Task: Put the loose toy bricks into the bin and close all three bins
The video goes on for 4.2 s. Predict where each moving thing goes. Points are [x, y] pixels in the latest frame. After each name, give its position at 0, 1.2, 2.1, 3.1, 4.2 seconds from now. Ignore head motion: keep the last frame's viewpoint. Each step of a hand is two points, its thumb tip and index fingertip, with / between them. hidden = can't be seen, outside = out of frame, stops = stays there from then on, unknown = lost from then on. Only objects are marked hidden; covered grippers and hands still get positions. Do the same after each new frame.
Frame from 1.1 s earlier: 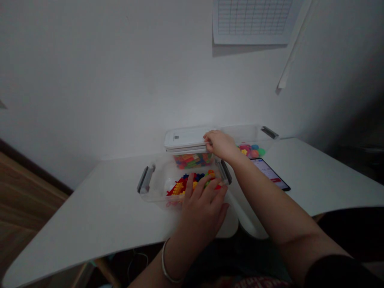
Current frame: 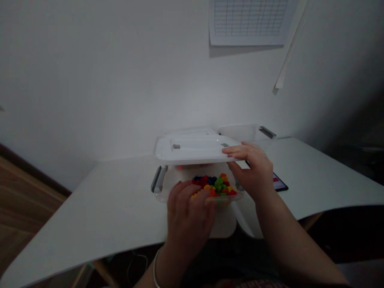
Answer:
clear bin of colorful gear-shaped toys: [198, 184] [198, 205] [198, 205] [200, 210] [201, 211]
white bin lid with gray handle: [199, 149] [202, 179] [197, 172] [199, 178] [199, 183]
left hand: [206, 199]/[209, 192] [152, 182]/[129, 167] [160, 183]/[156, 171] [164, 183]/[161, 171] [167, 189]/[160, 170]

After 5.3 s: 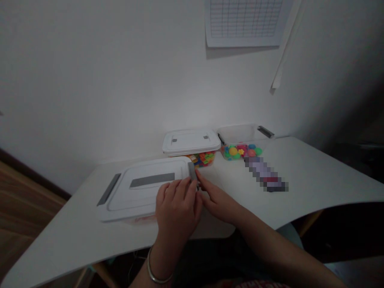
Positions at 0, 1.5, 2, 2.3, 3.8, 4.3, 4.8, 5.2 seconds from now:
clear bin of colorful gear-shaped toys: [147, 214] [123, 187] [121, 189] [123, 183] [131, 175] stops
white bin lid with gray handle: [151, 183] [124, 164] [122, 166] [125, 162] [132, 155] stops
clear bin of colorful balls: [244, 142] [244, 142] [244, 142] [244, 142] [243, 145] [248, 145] [259, 173] [222, 187]
left hand: [195, 193]/[197, 181] [158, 174]/[158, 163] [157, 176]/[158, 165] [157, 172]/[156, 162] [174, 174]/[171, 158] [175, 176]/[176, 161] [175, 176]/[176, 161] [170, 175]/[172, 161]
right hand: [196, 196]/[192, 173] [221, 181]/[215, 175] [212, 171]/[208, 157] [207, 166]/[201, 153] [233, 152]/[234, 147] [240, 148]/[239, 144] [241, 183]/[239, 176] [216, 207]/[211, 204]

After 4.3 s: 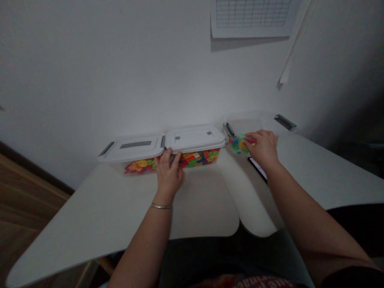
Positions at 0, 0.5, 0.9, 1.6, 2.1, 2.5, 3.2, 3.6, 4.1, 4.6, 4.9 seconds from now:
clear bin of colorful balls: [255, 137] [269, 161] [229, 175] [217, 178] [211, 179] [197, 187] [193, 184] [193, 183] [195, 183] [198, 201] [198, 201]
white bin lid with gray handle: [194, 137] [194, 137] [194, 137] [194, 137] [194, 137] [194, 137] [194, 137] [195, 137] [212, 133] [194, 164] [198, 172]
left hand: [179, 167]/[180, 152] [179, 168]/[180, 152] [175, 166]/[177, 152] [178, 171]/[187, 161] [177, 169]/[179, 160] [159, 164]/[165, 158] [154, 167]/[158, 163] [151, 166]/[157, 163] [148, 164]/[157, 156] [157, 179]/[145, 157] [151, 179]/[152, 172]
right hand: [246, 140]/[245, 137] [250, 171]/[247, 164] [223, 196]/[218, 193] [218, 204]/[207, 194] [233, 190]/[235, 186] [220, 202]/[220, 197] [231, 154]/[225, 145] [224, 148]/[220, 142] [237, 145]/[238, 144] [246, 174]/[248, 175] [247, 171]/[253, 159]

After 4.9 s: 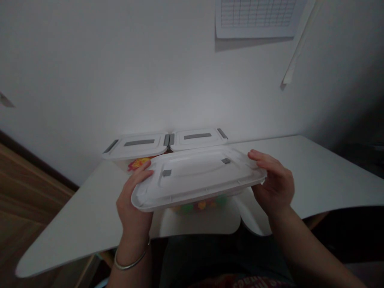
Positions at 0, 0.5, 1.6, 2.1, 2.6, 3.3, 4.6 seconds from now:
clear bin of colorful balls: [199, 205] [199, 205] [199, 205] [199, 205] [199, 204] [202, 203] [207, 200]
right hand: [246, 175]/[251, 165] [247, 160]/[254, 147] [237, 168]/[236, 170] [234, 165]/[231, 163] [233, 164]/[229, 157] [235, 161]/[226, 163] [232, 166]/[230, 147]

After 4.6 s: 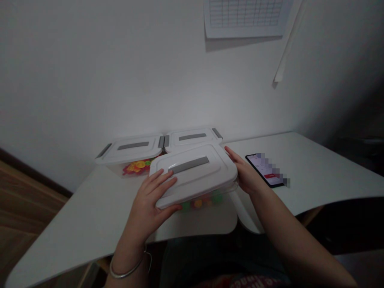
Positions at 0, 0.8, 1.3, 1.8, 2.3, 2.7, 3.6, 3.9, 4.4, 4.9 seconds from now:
clear bin of colorful balls: [198, 202] [196, 204] [195, 205] [197, 206] [197, 210] [197, 210] [200, 206] [201, 206] [203, 205] [220, 198]
white bin lid with gray handle: [191, 169] [194, 172] [194, 173] [195, 174] [197, 176] [196, 176] [199, 173] [200, 173] [203, 172] [223, 167]
left hand: [179, 203]/[177, 179] [169, 186]/[175, 179] [156, 180]/[154, 167] [157, 182]/[152, 164] [162, 183]/[160, 164] [165, 182]/[160, 165] [170, 182]/[163, 164] [170, 180]/[158, 165] [175, 185]/[174, 171] [199, 180]/[195, 169]
right hand: [226, 165]/[223, 147] [227, 163]/[223, 152] [227, 166]/[228, 152] [229, 169]/[221, 154] [224, 172]/[220, 155] [219, 176]/[219, 154] [229, 169]/[231, 154] [229, 167]/[232, 152] [249, 180]/[245, 191] [216, 194]/[206, 203]

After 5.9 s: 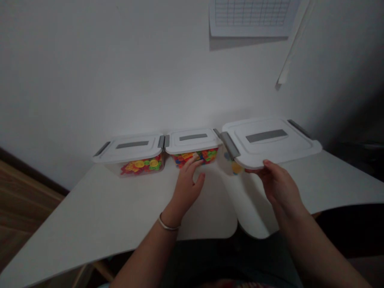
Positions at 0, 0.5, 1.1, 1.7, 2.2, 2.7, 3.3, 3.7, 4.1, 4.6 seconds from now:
clear bin of colorful balls: [246, 164] [246, 143] stops
white bin lid with gray handle: [268, 138] [252, 125] [247, 130] stops
left hand: [203, 174]/[205, 162] [193, 173]/[194, 156] [186, 166]/[178, 148] [189, 167]/[179, 147] [196, 172]/[200, 165] [201, 182]/[201, 171] stops
right hand: [261, 161]/[256, 164] [249, 135]/[247, 137] [244, 140]/[239, 143] [234, 152]/[232, 151] [257, 176]/[260, 172] [264, 176]/[272, 174] stops

